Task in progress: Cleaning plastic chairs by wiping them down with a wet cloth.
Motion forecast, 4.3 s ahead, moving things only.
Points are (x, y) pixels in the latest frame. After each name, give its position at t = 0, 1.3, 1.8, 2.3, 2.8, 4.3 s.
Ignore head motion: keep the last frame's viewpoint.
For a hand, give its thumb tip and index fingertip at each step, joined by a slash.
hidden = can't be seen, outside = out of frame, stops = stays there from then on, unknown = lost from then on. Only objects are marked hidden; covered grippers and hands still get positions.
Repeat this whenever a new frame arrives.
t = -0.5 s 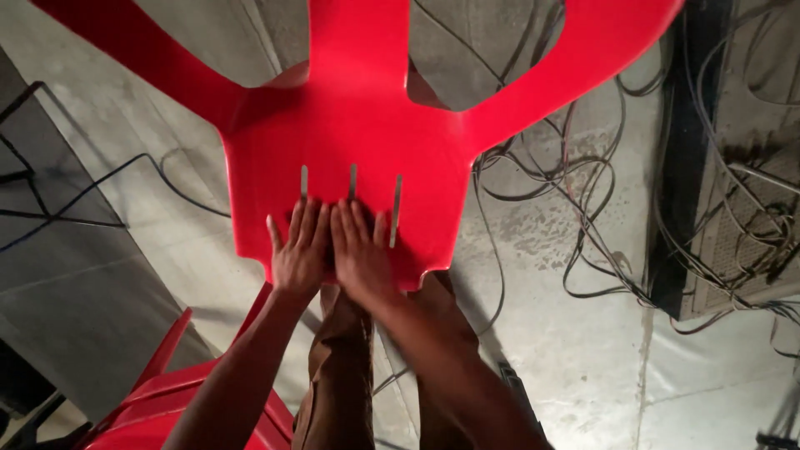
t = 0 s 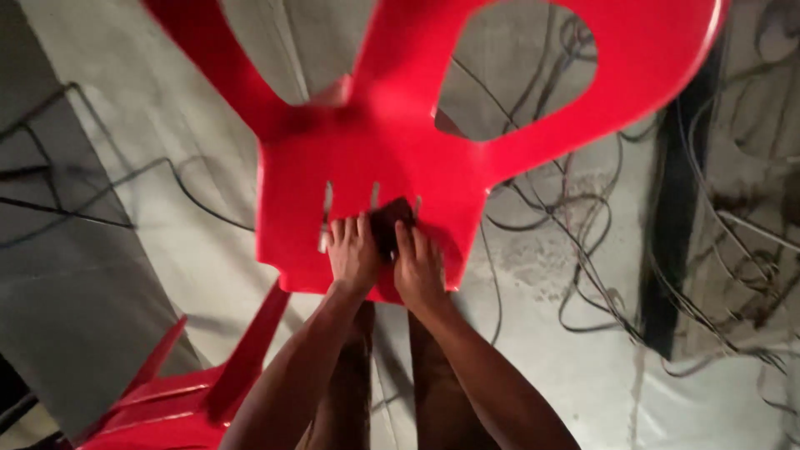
red plastic chair: (388, 131) (411, 162) (437, 120) (456, 133) (474, 169) (418, 184)
dark cloth: (391, 224) (594, 30) (577, 201) (506, 212) (417, 235) (389, 212)
left hand: (379, 237)/(369, 206) (560, 43)/(572, 1) (557, 219)/(557, 202) (494, 235)/(489, 209) (414, 263)/(408, 249) (388, 213)/(383, 193)
right hand: (399, 252)/(403, 221) (580, 73)/(614, 10) (571, 222)/(576, 195) (506, 234)/(510, 195) (415, 253)/(419, 228) (405, 239)/(426, 228)

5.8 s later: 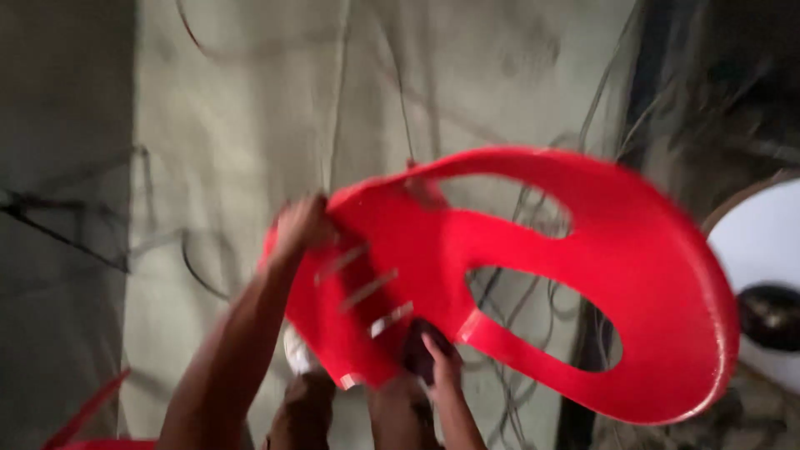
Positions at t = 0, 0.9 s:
red plastic chair: (452, 244) (194, 284)
dark cloth: (422, 349) (406, 296)
left hand: (333, 228)/(328, 202) outside
right hand: (430, 337)/(435, 328) (402, 291)/(395, 255)

